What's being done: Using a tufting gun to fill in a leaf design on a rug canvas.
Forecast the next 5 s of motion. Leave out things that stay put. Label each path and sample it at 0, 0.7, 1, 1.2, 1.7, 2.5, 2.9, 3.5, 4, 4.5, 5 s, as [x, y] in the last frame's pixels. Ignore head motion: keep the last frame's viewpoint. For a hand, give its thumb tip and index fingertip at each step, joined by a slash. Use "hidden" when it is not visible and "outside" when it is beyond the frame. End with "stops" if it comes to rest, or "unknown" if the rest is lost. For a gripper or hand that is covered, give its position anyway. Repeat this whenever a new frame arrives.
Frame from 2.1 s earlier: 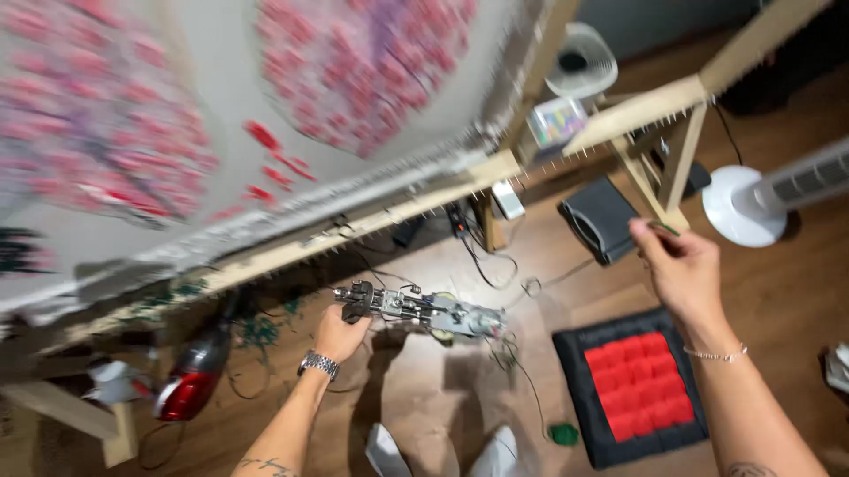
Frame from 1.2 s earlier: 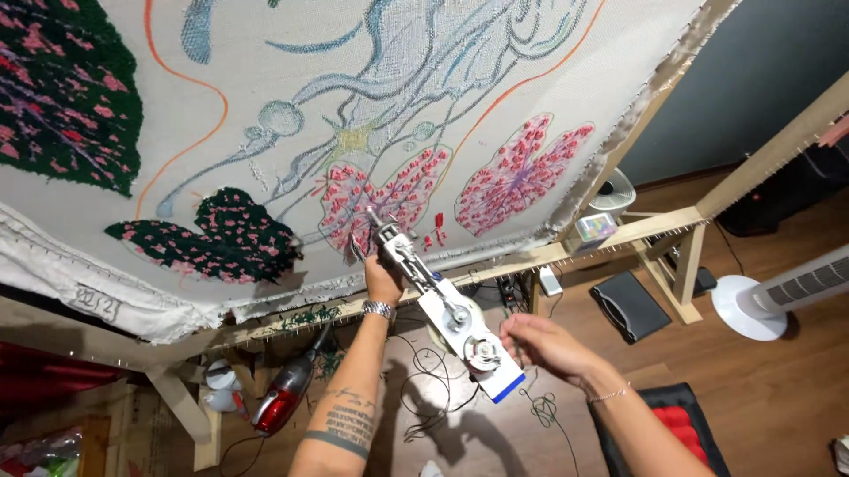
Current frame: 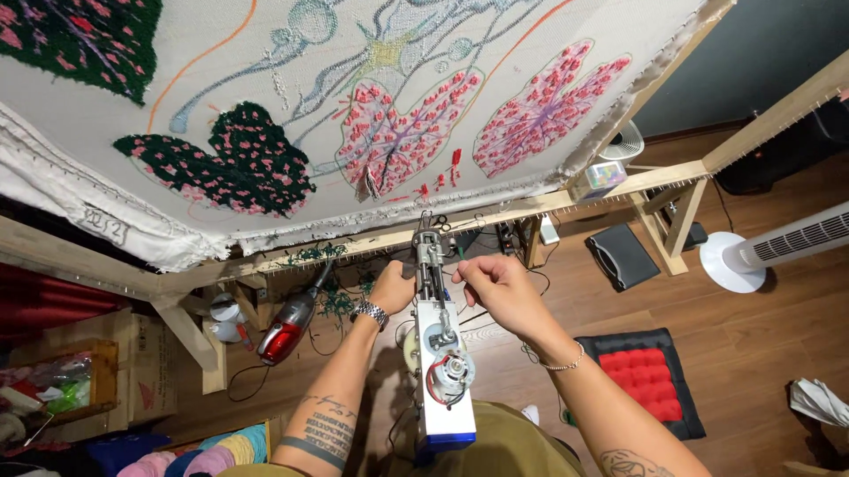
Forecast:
silver and blue tufting gun: [439, 334] [457, 339] [456, 339] [458, 338] [464, 343] [469, 353] [470, 356] [474, 358] stops
dark green yarn strand: [467, 281] [469, 268] [470, 260] [471, 261] [482, 265] [493, 274] [497, 278] [503, 282] [506, 278] [519, 281] [522, 280]
left hand: [426, 272]/[420, 284] [427, 274]/[418, 287] [426, 273]/[416, 285] [428, 273]/[416, 289] [433, 273]/[420, 287] [438, 276]/[425, 291] [439, 278]/[430, 289] [444, 277]/[430, 291] [444, 276]/[433, 285] [450, 273]/[437, 285] [451, 273]/[438, 283]
right hand: [462, 267]/[456, 287] [465, 262]/[461, 278] [474, 268]/[467, 279] [473, 266]/[465, 275] [480, 262]/[480, 268] [489, 277]/[495, 270] [493, 282]/[501, 275] [498, 286]/[504, 278] [503, 284]/[510, 279] [508, 282]/[520, 270] [515, 287]/[523, 276]

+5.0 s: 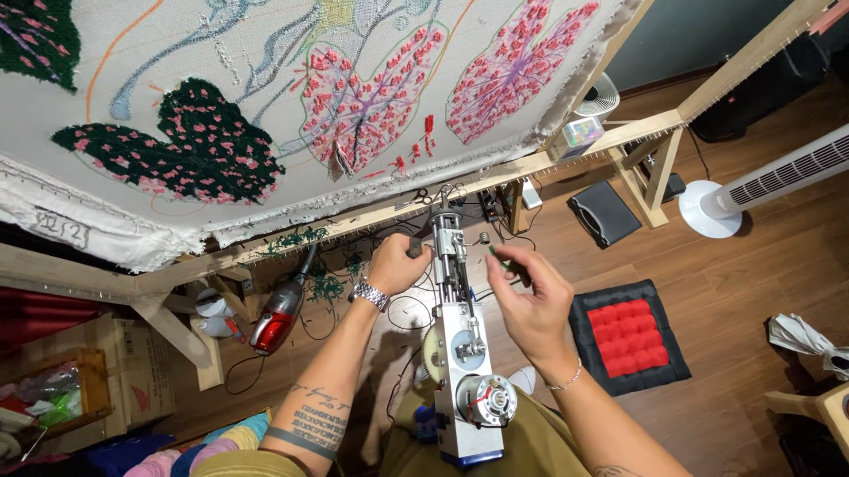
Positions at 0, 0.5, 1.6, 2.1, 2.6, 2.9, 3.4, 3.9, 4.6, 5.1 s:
silver and blue tufting gun: [460, 333] [464, 339] [450, 336] [448, 336] stops
dark green yarn strand: [496, 254] [491, 248] [474, 244] [471, 241] [467, 246] [467, 246] [471, 249] [456, 255] stops
left hand: [428, 251]/[416, 263] [453, 246]/[450, 249] [442, 253]/[447, 247] [437, 254]/[442, 248] [436, 257]/[440, 251] [435, 259]/[440, 252] [424, 258]/[433, 250] stops
right hand: [490, 262]/[498, 250] [487, 252]/[482, 231] [472, 246]/[465, 236] [470, 229]/[479, 257] [466, 252]/[460, 244] [462, 240]/[451, 246] [487, 260]/[480, 249] [462, 266]/[480, 257] [465, 259]/[482, 249] [465, 249]/[449, 240]

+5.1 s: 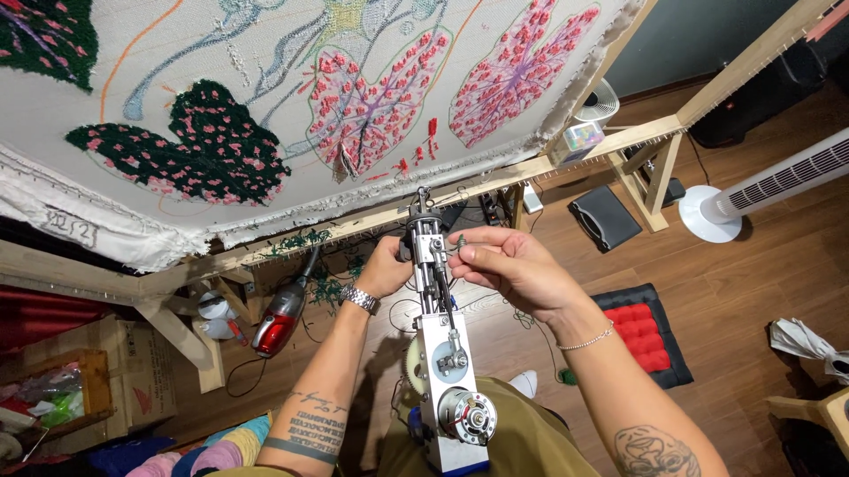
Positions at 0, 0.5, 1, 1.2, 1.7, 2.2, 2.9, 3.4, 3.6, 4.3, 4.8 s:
silver and blue tufting gun: [444, 338] [442, 339] [451, 319] [450, 305] [415, 317] [372, 303] [356, 308] stops
dark green yarn strand: [459, 249] [459, 241] [453, 240] [442, 221] [368, 238] stops
thin wire yarn threader: [342, 162] [342, 162] [342, 162] [342, 162] [362, 153] [313, 180] [297, 177] [302, 175] [302, 175] [280, 179] [287, 166]
left hand: [429, 261]/[436, 254] [430, 263]/[432, 255] [430, 250]/[434, 240] [427, 237]/[428, 224] [382, 262]/[377, 240] [341, 230]/[340, 212] [308, 220]/[330, 214] [310, 217]/[335, 213] [312, 218]/[336, 214] [312, 217]/[336, 212] [305, 215]/[329, 208]
right hand: [468, 249]/[453, 240] [462, 220]/[455, 225] [429, 228]/[429, 234] [427, 204]/[422, 210] [364, 133]/[368, 129] [311, 171]/[314, 165] [290, 172]/[286, 166] [297, 172]/[292, 168] [297, 176]/[293, 172] [271, 176]/[264, 171] [293, 159]/[285, 154]

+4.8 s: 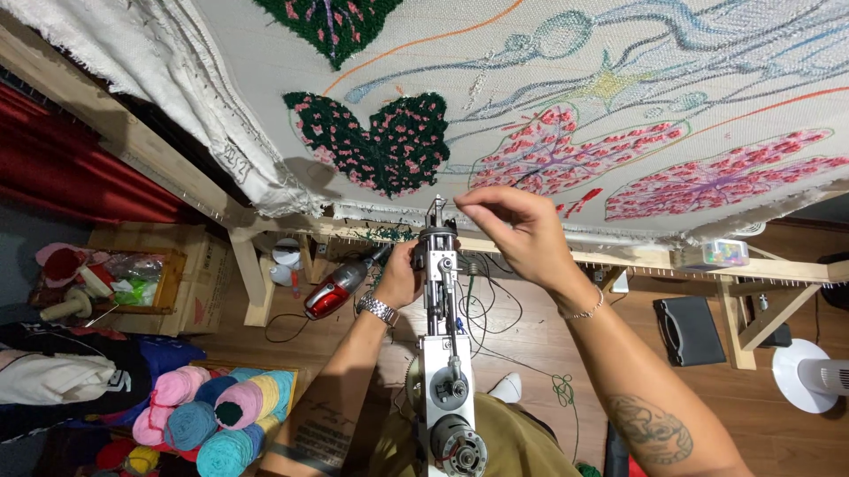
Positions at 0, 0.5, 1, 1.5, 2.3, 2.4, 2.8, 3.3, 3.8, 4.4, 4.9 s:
dark green yarn strand: [472, 276] [472, 276] [460, 255] [461, 244] [454, 247] [457, 251] [463, 243] [476, 224] [478, 253] [474, 244] [455, 248]
thin wire yarn threader: [448, 203] [413, 218] [411, 221] [406, 226] [431, 218] [434, 218] [458, 214] [518, 238] [513, 257] [494, 271] [540, 253]
left hand: [428, 240]/[452, 241] [407, 234]/[436, 232] [418, 239]/[442, 235] [423, 243]/[447, 238] [421, 242]/[445, 253] [425, 244]/[448, 249] [437, 246]/[455, 251] [432, 239]/[458, 245] [447, 241]/[470, 248] [453, 250]/[469, 260] [441, 263]/[444, 266]
right hand: [471, 211]/[465, 203] [490, 234]/[484, 226] [487, 240]/[489, 234] [468, 230]/[474, 224] [443, 230]/[441, 218] [444, 220]/[448, 213] [466, 213]/[449, 209] [514, 239]/[516, 236] [514, 265]/[507, 263] [491, 276]/[480, 273] [612, 201]/[608, 206]

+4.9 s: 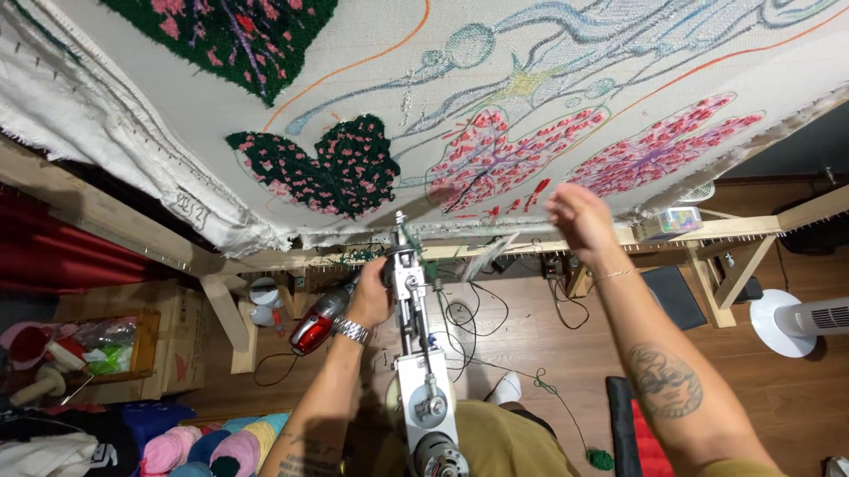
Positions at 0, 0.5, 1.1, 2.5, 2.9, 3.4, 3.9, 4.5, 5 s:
silver and blue tufting gun: [422, 362] [403, 367] [403, 361] [436, 250] [434, 248] [445, 248] [489, 260] [529, 291] [480, 232]
dark green yarn strand: [422, 258] [402, 277] [405, 275] [393, 175] [435, 187] [447, 204] [417, 179] [443, 190] [371, 173]
thin wire yarn threader: [497, 249] [545, 173] [540, 176] hidden [513, 187] stops
left hand: [405, 273]/[409, 277] [385, 282]/[396, 283] [391, 292]/[388, 287] [352, 221]/[349, 232] [352, 218]/[345, 225] [364, 221]/[361, 235] [403, 234]/[403, 245] [444, 251]/[445, 262] [393, 247]/[395, 253]
right hand: [555, 191]/[552, 195] [584, 139]/[590, 142] [575, 146]/[583, 149] [436, 202]/[423, 182] [476, 216]/[473, 212] [495, 224]/[489, 221] [476, 231]/[468, 238] [498, 254]/[471, 231] [574, 347]/[528, 303]

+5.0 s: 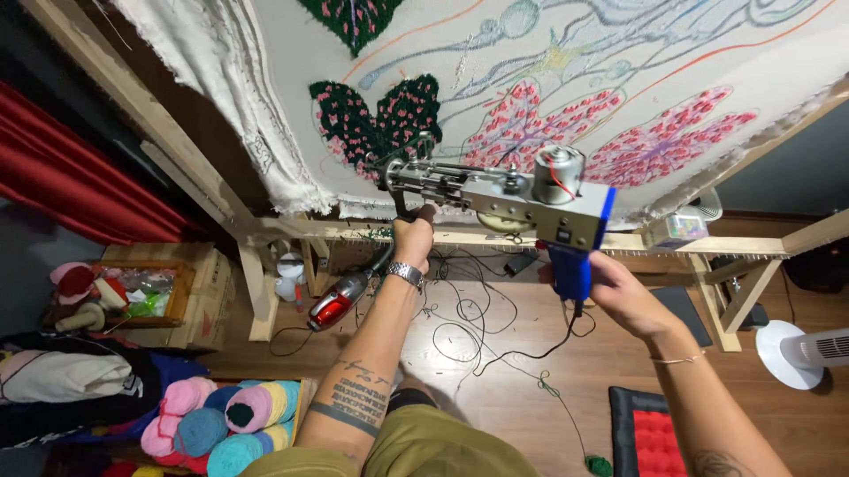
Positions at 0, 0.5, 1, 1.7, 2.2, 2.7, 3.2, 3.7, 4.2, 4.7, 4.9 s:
silver and blue tufting gun: [511, 201] [499, 174] [493, 136] [470, 133] [467, 136] [475, 125] [470, 117] [448, 130] [462, 170] [456, 177] [445, 176]
dark green yarn strand: [422, 138] [416, 110] [419, 77] [397, 78] [388, 86] [402, 76] [402, 68] [408, 89] [412, 104] [405, 112] [404, 110]
left hand: [431, 207]/[432, 213] [420, 177]/[420, 184] [421, 160]/[408, 141] [409, 155]/[408, 139] [411, 161]/[412, 148] [417, 155]/[419, 146] [415, 142]/[419, 136] [418, 151]/[423, 143] [417, 175]/[423, 165] [412, 171]/[411, 169] [407, 170]/[403, 169]
right hand: [593, 276]/[552, 249] [528, 216]/[538, 210] [536, 176]/[530, 177] [518, 166]/[501, 172] [517, 164]/[499, 166] [534, 156]/[503, 161] [520, 142]/[492, 152] [460, 156]/[462, 167] [465, 216]/[462, 208] [454, 225]/[455, 222] [440, 222]/[441, 219]

